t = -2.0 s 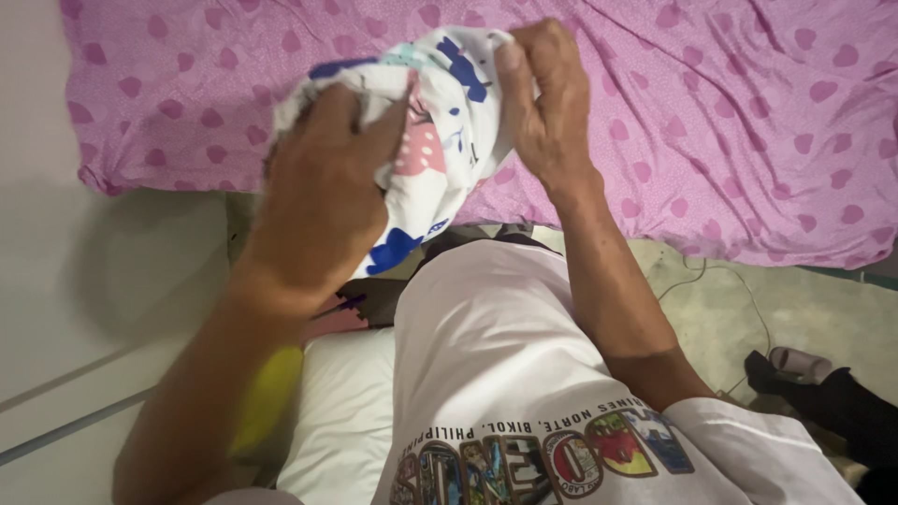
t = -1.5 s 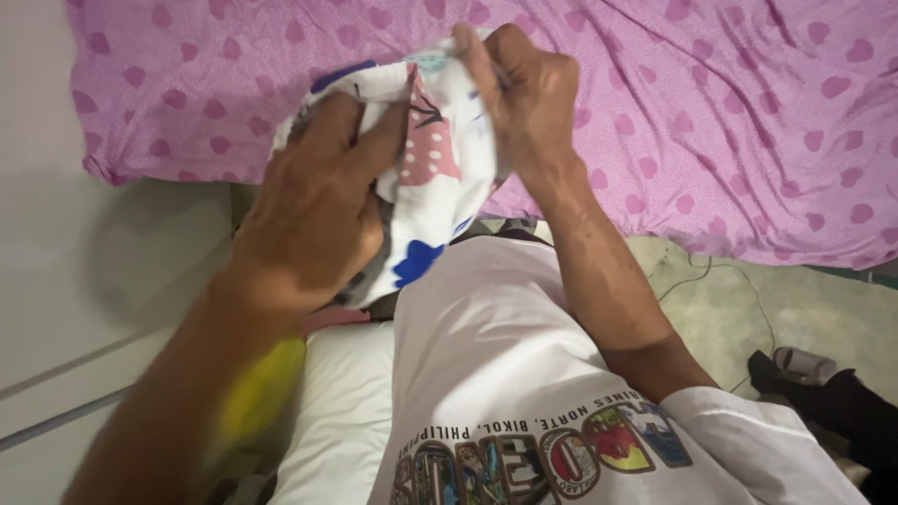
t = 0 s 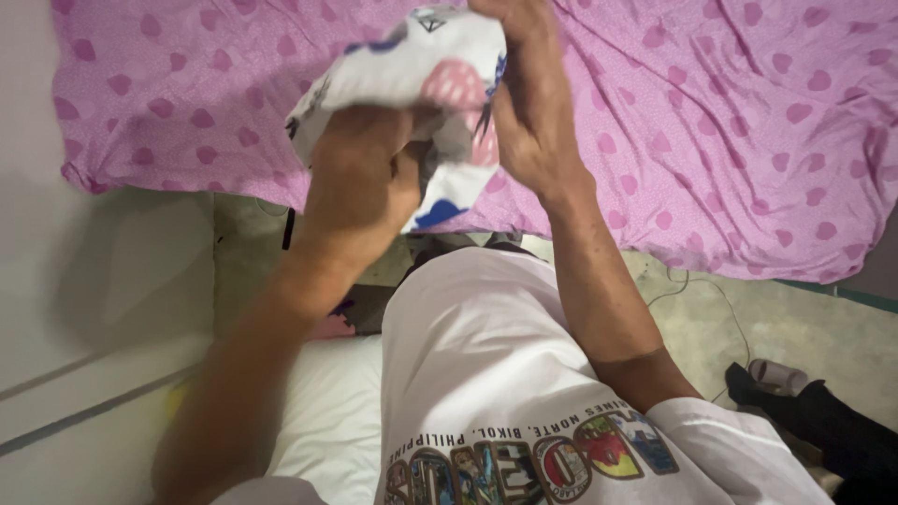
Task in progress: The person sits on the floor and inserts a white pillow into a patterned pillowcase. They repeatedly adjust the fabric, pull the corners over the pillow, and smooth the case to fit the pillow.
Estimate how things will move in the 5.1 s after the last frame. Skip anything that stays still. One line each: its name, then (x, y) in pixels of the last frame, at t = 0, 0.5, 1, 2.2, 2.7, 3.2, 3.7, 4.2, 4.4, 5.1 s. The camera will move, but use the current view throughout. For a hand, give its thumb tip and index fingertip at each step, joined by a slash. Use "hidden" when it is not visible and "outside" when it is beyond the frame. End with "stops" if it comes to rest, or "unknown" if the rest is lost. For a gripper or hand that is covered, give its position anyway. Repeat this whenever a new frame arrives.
patterned pillowcase: (421, 91) (391, 93) (404, 89) (450, 79) (415, 63) (371, 61) (423, 70) (392, 69) (394, 72) (413, 94)
left hand: (411, 140)/(432, 117) (343, 69)/(340, 53) (344, 21)/(319, 22) (445, 161)/(496, 133) (417, 132)/(429, 81) (461, 151)/(462, 125) (415, 131)/(437, 116) (354, 74)/(343, 57) (336, 65)/(330, 50) (357, 75)/(349, 60)
right hand: (499, 70)/(488, 35) (494, 57)/(505, 26) (452, 118)/(464, 81) (478, 101)/(499, 74) (495, 124)/(483, 103) (460, 144)/(426, 96) (520, 52)/(529, 29) (467, 106)/(486, 104) (480, 105)/(496, 101) (503, 53)/(500, 59)

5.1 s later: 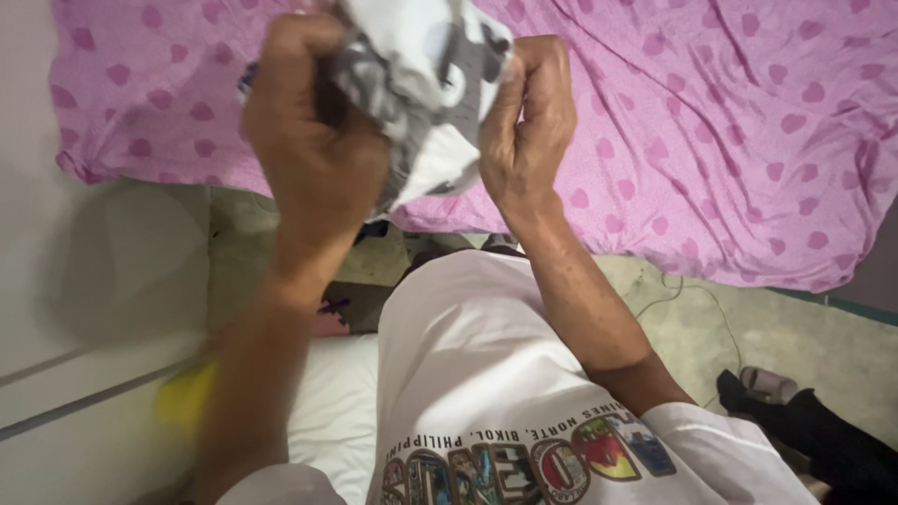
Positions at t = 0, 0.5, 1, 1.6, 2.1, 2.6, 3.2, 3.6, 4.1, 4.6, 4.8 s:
patterned pillowcase: (414, 98) (441, 109) (452, 116) (452, 101) (444, 88) (429, 89) (446, 94) (448, 90) (434, 107) stops
left hand: (360, 79)/(352, 64) (415, 141)/(436, 82) (430, 167)/(449, 125) (427, 114)/(436, 65) (417, 135)/(432, 88) (399, 137)/(409, 72) (411, 125)/(427, 74) (404, 97)/(424, 46) (402, 37)/(416, 44) (405, 54)/(428, 51) (390, 45)/(416, 45)
right hand: (502, 60)/(499, 66) (452, 91)/(474, 55) (483, 97)/(498, 91) (455, 128)/(486, 86) (471, 156)/(487, 104) (480, 154)/(496, 100) (501, 133)/(504, 100) (496, 116)/(510, 79) (498, 111)/(498, 87) (488, 96)/(502, 95) (511, 89)/(514, 90)

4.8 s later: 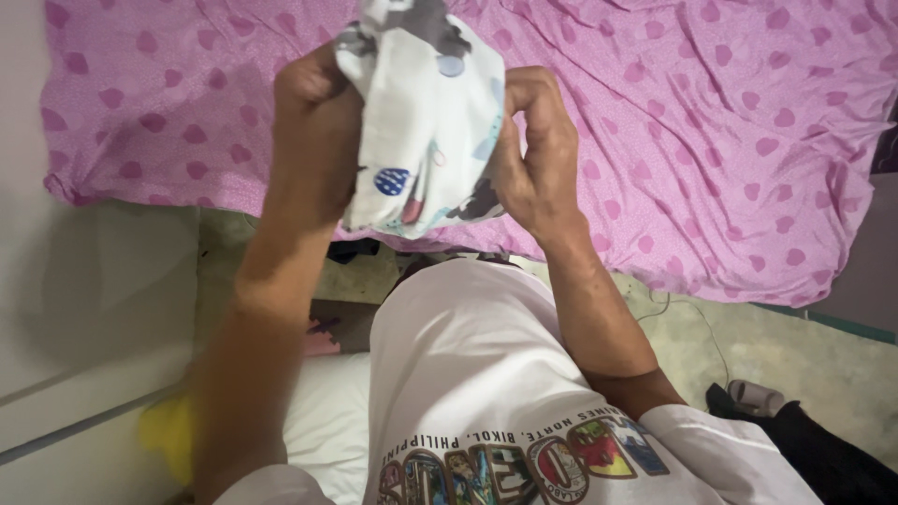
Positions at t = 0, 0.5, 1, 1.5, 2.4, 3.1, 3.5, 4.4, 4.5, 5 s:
patterned pillowcase: (424, 119) (437, 119) (399, 123) (411, 111) (467, 128) (494, 102) (512, 105) (550, 98) (550, 92) (573, 90)
white pillow: hidden hidden hidden hidden hidden hidden hidden (471, 210) (469, 208) (416, 200)
left hand: (382, 64)/(407, 65) (397, 102)/(405, 70) (295, 102)/(325, 55) (333, 68)/(351, 39) (453, 76)/(464, 51) (412, 138)/(405, 112) (400, 117)/(397, 113) (446, 145)/(435, 139) (442, 141)/(434, 136) (480, 202)/(473, 201)
right hand: (495, 107)/(497, 108) (458, 97)/(493, 68) (495, 113)/(503, 109) (493, 119)/(493, 108) (449, 139)/(458, 94) (508, 138)/(527, 94) (531, 117)/(558, 75) (569, 139)/(562, 99) (555, 137)/(553, 96) (602, 78)/(632, 58)

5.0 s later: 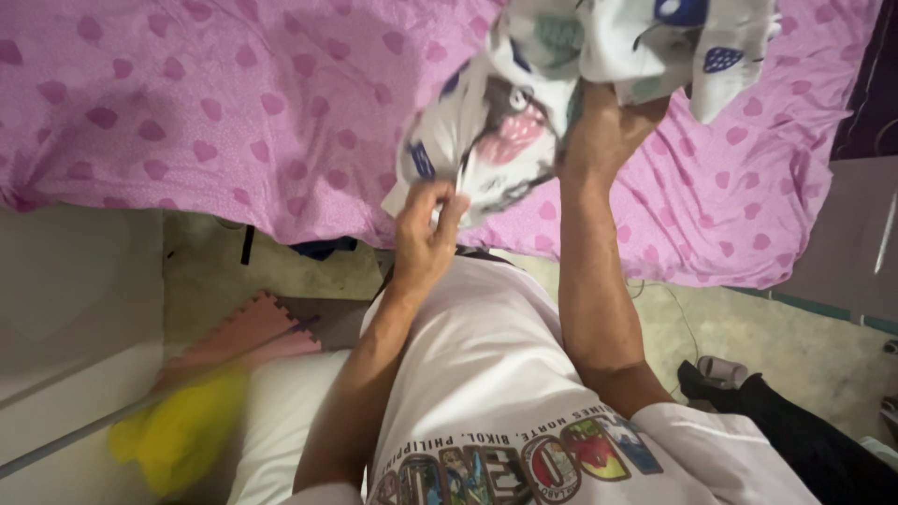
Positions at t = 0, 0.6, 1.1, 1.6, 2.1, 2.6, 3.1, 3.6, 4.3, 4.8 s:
patterned pillowcase: (561, 77) (549, 87) (546, 93) (541, 108) (571, 98) (584, 123) (598, 114) (581, 117) (571, 80) (554, 90)
white pillow: (397, 196) (443, 212) (447, 213) (447, 214) (446, 216) (444, 218) (451, 204) hidden hidden (417, 173)
left hand: (466, 198)/(458, 196) (429, 93)/(422, 87) (408, 152)/(412, 164) (425, 139)/(435, 136) (456, 146)/(469, 153) (512, 176)/(513, 185) (490, 195)/(490, 201) (476, 128)/(484, 140) (456, 132)/(465, 135) (470, 146)/(477, 153)
right hand: (592, 64)/(623, 43) (560, 94)/(615, 75) (585, 110)/(592, 88) (557, 103)/(591, 70) (560, 153)/(644, 77) (619, 96)/(648, 71) (698, 85)/(699, 69) (661, 106)/(667, 88) (597, 122)/(744, 63) (580, 112)/(660, 46)

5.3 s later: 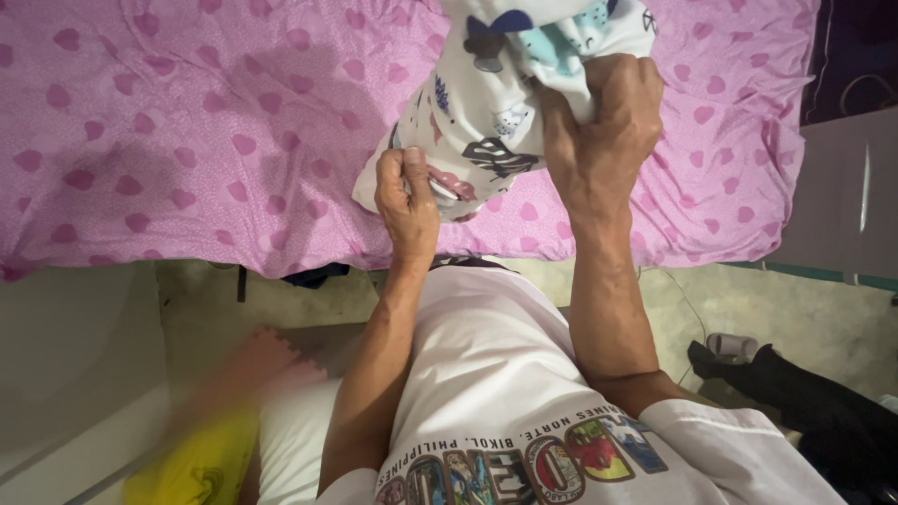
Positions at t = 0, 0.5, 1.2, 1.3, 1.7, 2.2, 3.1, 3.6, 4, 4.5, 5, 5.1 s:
patterned pillowcase: (505, 91) (509, 105) (514, 93) (512, 93) (520, 93) (536, 93) (544, 98) (542, 95) (548, 98) (537, 92) (550, 93) (540, 93)
white pillow: (368, 187) (373, 180) (371, 175) (372, 173) (375, 172) (386, 169) (396, 176) (404, 176) (411, 172) (412, 136) (433, 142) (432, 156)
left hand: (414, 150)/(418, 165) (416, 177)/(410, 178) (422, 152)/(417, 148) (418, 150)/(420, 152) (423, 148)/(428, 143) (435, 143)/(443, 145) (434, 158)/(441, 158) (451, 148)/(445, 141) (477, 148)/(486, 148) (486, 137)/(456, 128) (449, 136)/(479, 122) (490, 140)/(487, 133)
right hand: (552, 92)/(582, 88) (561, 68)/(593, 86) (607, 60)/(628, 76) (616, 61)/(635, 78) (597, 71)/(623, 88) (644, 68)/(661, 75) (673, 48)/(679, 52) (666, 47)/(670, 37) (670, 45)/(673, 29) (658, 52)/(662, 40) (692, 38)/(698, 45) (665, 42)/(672, 40)

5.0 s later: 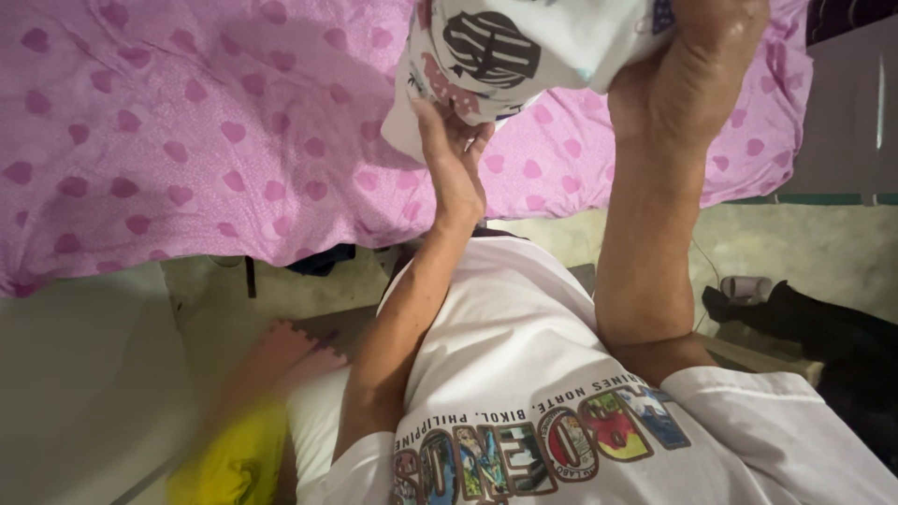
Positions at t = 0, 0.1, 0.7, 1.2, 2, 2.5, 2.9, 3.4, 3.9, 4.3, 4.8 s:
patterned pillowcase: (526, 49) (515, 50) (489, 60) (503, 70) (503, 63) (504, 72) (510, 74) (515, 73) (512, 70) (518, 64) (487, 76)
white pillow: (403, 119) (405, 134) (401, 137) (397, 146) (346, 168) (347, 179) (346, 180) (352, 184) (371, 167) (334, 148) (372, 188)
left hand: (424, 110)/(458, 90) (469, 110)/(468, 102) (462, 129)/(470, 124) (458, 122)/(454, 121) (465, 123)/(458, 87) (427, 130)/(415, 87) (462, 117)/(438, 95) (421, 133)/(413, 125) (439, 140)/(430, 112) (427, 127)/(441, 120) (473, 127)/(479, 119)
right hand: outside outside (480, 78)/(601, 9) (553, 38)/(569, 12) (602, 3)/(584, 23) (611, 4)/(593, 13) outside/(615, 26) (621, 1)/(611, 29) (589, 49)/(578, 13) (555, 73)/(550, 44) (536, 73)/(517, 56)

